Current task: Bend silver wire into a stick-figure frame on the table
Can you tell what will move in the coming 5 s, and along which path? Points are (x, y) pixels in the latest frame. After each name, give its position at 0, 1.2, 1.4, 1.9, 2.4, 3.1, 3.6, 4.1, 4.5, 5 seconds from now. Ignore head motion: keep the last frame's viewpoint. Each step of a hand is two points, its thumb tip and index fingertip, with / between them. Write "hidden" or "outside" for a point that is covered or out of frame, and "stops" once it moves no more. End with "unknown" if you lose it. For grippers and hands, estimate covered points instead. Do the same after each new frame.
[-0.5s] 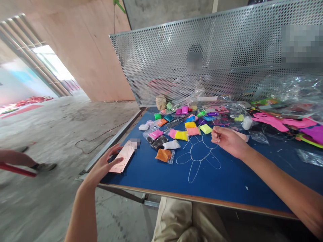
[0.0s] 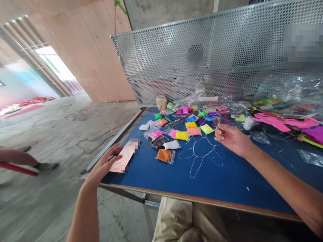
silver wire figure frame: (202, 149) (202, 147) (200, 147) (201, 148) (199, 148) (197, 151) (205, 155) (212, 143) (213, 146) (213, 159)
left hand: (122, 154)/(121, 144) (132, 148)/(123, 141) (134, 152)/(123, 144) (136, 150)/(124, 142) (196, 128)/(197, 130) (209, 131)/(209, 131) (209, 134)/(208, 133) (204, 125)/(204, 126) (206, 130)/(205, 131) (210, 137)/(209, 137)
right hand: (219, 126)/(221, 131) (221, 124)/(222, 129) (220, 124)/(223, 129) (220, 126)/(220, 130) (218, 126)/(218, 131) (214, 131)/(212, 134) (213, 128)/(211, 130) (220, 125)/(214, 124) (224, 121)/(223, 115) (215, 132)/(213, 135)

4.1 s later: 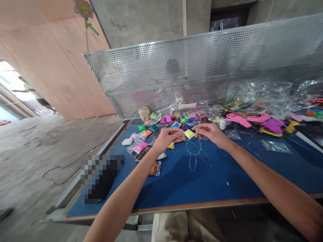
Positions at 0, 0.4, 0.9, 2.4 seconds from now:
silver wire figure frame: (194, 148) (195, 150) (197, 163) (196, 162)
left hand: (184, 133)/(185, 133) (187, 137)/(187, 137) (191, 143)/(191, 142) (188, 134)/(190, 136)
right hand: (197, 130)/(193, 130) (201, 126)/(199, 121) (195, 137)/(194, 140) (195, 134)/(195, 138)

